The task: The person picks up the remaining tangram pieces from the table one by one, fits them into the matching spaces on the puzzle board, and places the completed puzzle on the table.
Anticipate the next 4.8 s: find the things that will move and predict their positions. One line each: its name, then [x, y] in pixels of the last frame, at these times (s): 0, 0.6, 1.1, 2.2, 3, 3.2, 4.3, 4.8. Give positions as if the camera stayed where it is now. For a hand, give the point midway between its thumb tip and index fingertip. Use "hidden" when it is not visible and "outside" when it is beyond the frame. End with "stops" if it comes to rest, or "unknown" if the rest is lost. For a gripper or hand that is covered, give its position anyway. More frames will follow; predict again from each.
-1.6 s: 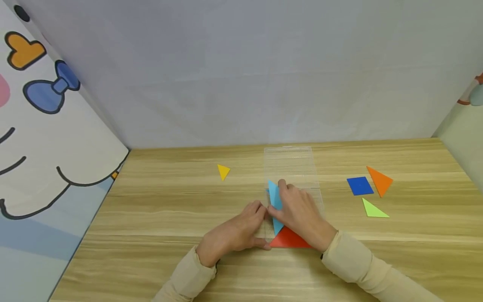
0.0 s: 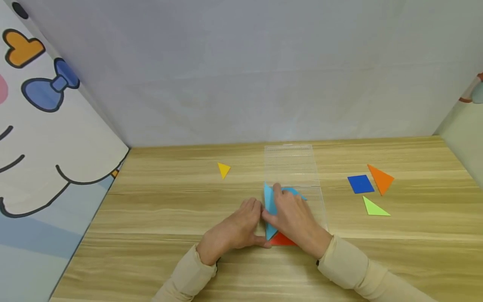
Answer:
right hand: [266, 200] [266, 204] [268, 206] [265, 209] [265, 209] [266, 210] [286, 205] [301, 201]

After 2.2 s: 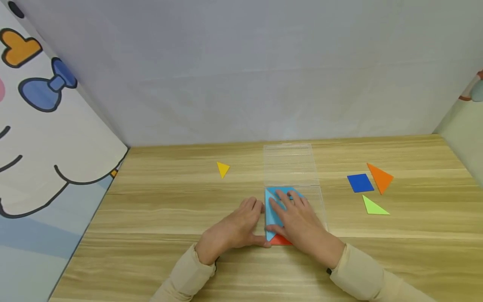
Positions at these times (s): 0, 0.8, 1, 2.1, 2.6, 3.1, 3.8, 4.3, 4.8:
right hand: [264, 209] [264, 209] [265, 210] [286, 204] [300, 201] [311, 194] [328, 183] [343, 179] [351, 180]

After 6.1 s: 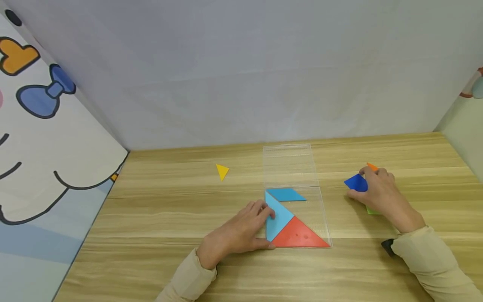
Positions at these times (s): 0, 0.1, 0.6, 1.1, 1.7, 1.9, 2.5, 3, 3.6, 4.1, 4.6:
dark blue square: [358, 184] [357, 184] [356, 183] [355, 183] [356, 187] [354, 187] [345, 190] [335, 196] [327, 202] [319, 207] [315, 211]
right hand: [343, 181] [343, 182] [343, 183] [344, 183] [341, 185] [340, 185] [330, 188] [322, 193] [315, 200] [308, 205] [303, 208]

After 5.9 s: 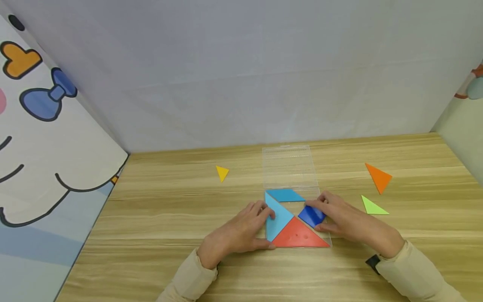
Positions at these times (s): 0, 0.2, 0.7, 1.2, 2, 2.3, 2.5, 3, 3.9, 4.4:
right hand: [303, 213] [302, 213] [300, 213] [302, 213] [302, 211] [302, 211] [303, 211] [310, 205] [331, 204] [345, 204]

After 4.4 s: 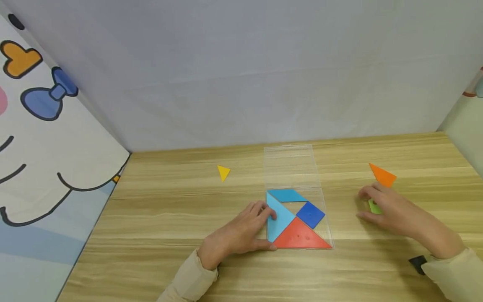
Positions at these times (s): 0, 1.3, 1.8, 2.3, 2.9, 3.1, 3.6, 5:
small light green triangle: [375, 208] [374, 206] [375, 207] [374, 207] [370, 206] [366, 207] [354, 210] [328, 224]
right hand: [347, 204] [359, 205] [360, 205] [359, 205] [352, 200] [348, 202] [338, 204] [317, 219]

